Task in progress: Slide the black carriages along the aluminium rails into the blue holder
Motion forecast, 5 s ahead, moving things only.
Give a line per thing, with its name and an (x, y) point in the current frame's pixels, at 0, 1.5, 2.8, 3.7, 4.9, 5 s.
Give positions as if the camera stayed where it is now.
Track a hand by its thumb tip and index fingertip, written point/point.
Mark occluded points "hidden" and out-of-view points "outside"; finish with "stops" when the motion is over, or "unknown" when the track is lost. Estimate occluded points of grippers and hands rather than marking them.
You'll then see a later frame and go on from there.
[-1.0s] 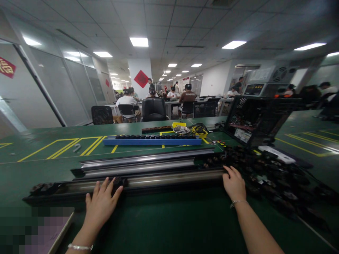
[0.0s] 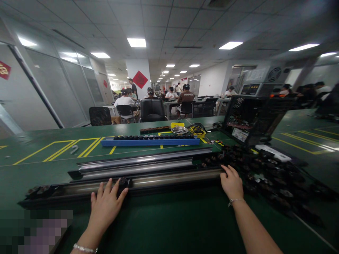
black carriage with metal plate: (125, 183) (144, 180) (154, 179) (167, 179) (176, 175) (178, 176)
left hand: (124, 191)/(118, 180) (147, 192)/(140, 177) (154, 192)/(150, 176) (168, 192)/(163, 174) (177, 193)/(173, 173) (177, 193)/(174, 174)

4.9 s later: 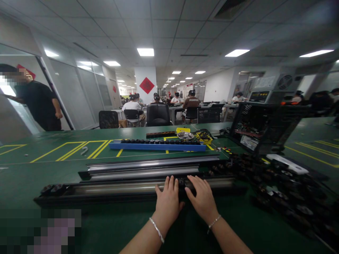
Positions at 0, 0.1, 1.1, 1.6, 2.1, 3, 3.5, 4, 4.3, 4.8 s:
black carriage with metal plate: (182, 182) (184, 184) (186, 184) (186, 184) (190, 182) (220, 181) (232, 180) (238, 180) (241, 180) (246, 180)
left hand: (182, 201)/(178, 180) (182, 201)/(179, 180) (74, 186)/(70, 185) (75, 186)/(70, 185) (73, 186)/(69, 186) (70, 186)/(69, 185) stops
right hand: (189, 188)/(188, 177) (184, 188)/(183, 178) (184, 183)/(185, 178) (183, 184)/(184, 178) (187, 183)/(188, 178) (217, 181)/(217, 177) (227, 180)/(228, 176) (231, 179)/(232, 176) (234, 179)/(235, 177) (240, 179)/(241, 175)

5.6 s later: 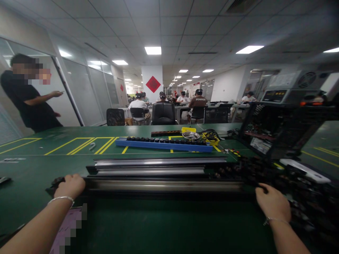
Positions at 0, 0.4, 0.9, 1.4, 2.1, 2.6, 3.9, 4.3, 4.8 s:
black carriage with metal plate: hidden hidden hidden hidden (89, 181) (99, 181) (112, 181) (119, 181) (122, 181)
right hand: (260, 187)/(258, 185) (233, 183)/(230, 176) stops

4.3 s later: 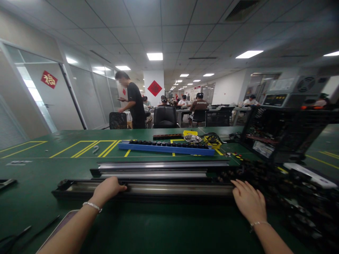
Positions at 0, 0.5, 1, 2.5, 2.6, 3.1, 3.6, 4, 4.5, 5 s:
black carriage with metal plate: (121, 184) (125, 184) (128, 185) (133, 186) (135, 187) (137, 187) (142, 186) (146, 186) (151, 186) (154, 187)
left hand: (124, 187)/(117, 190) (129, 185)/(121, 187) (133, 185)/(125, 185) (138, 185)/(126, 180) (138, 187)/(127, 179) (139, 190)/(134, 179) (144, 191)/(139, 179) (148, 192)/(143, 179) (153, 192)/(147, 180) (156, 193)/(151, 180)
right hand: (237, 189)/(231, 181) (238, 189)/(232, 181) (237, 189)/(231, 182) (233, 190)/(229, 181) (234, 190)/(230, 181) (231, 188)/(231, 181) (228, 189)/(228, 181) (223, 189)/(222, 181) (217, 190)/(216, 181) (211, 190)/(210, 181)

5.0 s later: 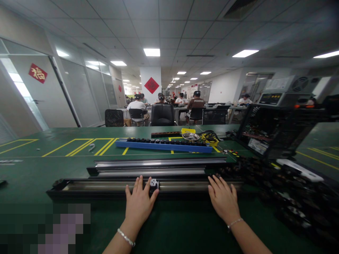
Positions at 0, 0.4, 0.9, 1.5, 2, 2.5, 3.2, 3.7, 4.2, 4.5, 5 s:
black carriage with metal plate: (154, 184) (158, 184) (160, 184) (162, 184) (166, 184) (174, 184) (180, 184) (191, 184) (203, 184) (211, 184) (222, 183)
left hand: (156, 190)/(150, 178) (160, 190)/(154, 178) (160, 192)/(157, 180) stops
right hand: (210, 186)/(209, 177) (204, 186)/(202, 178) (185, 187)/(182, 179) (161, 185)/(161, 179) (165, 185)/(164, 179) (173, 185)/(171, 179) (179, 185)/(177, 179) (190, 185)/(188, 179) (201, 185)/(199, 179) (210, 185)/(207, 179) (221, 183)/(219, 178)

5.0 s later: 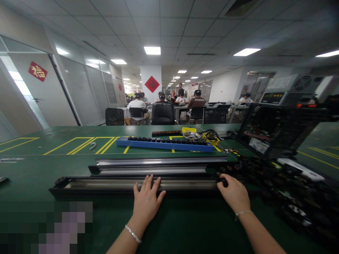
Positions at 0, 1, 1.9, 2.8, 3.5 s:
black carriage with metal plate: (224, 182) (237, 183) (248, 181) (258, 182) hidden
left hand: (162, 191)/(160, 178) (162, 191)/(160, 178) (162, 191)/(160, 178) (161, 191)/(160, 178) (125, 168)/(120, 160)
right hand: (222, 182)/(220, 177) (234, 182)/(233, 178) (244, 181)/(245, 177) (256, 182)/(256, 181) (225, 181)/(220, 177)

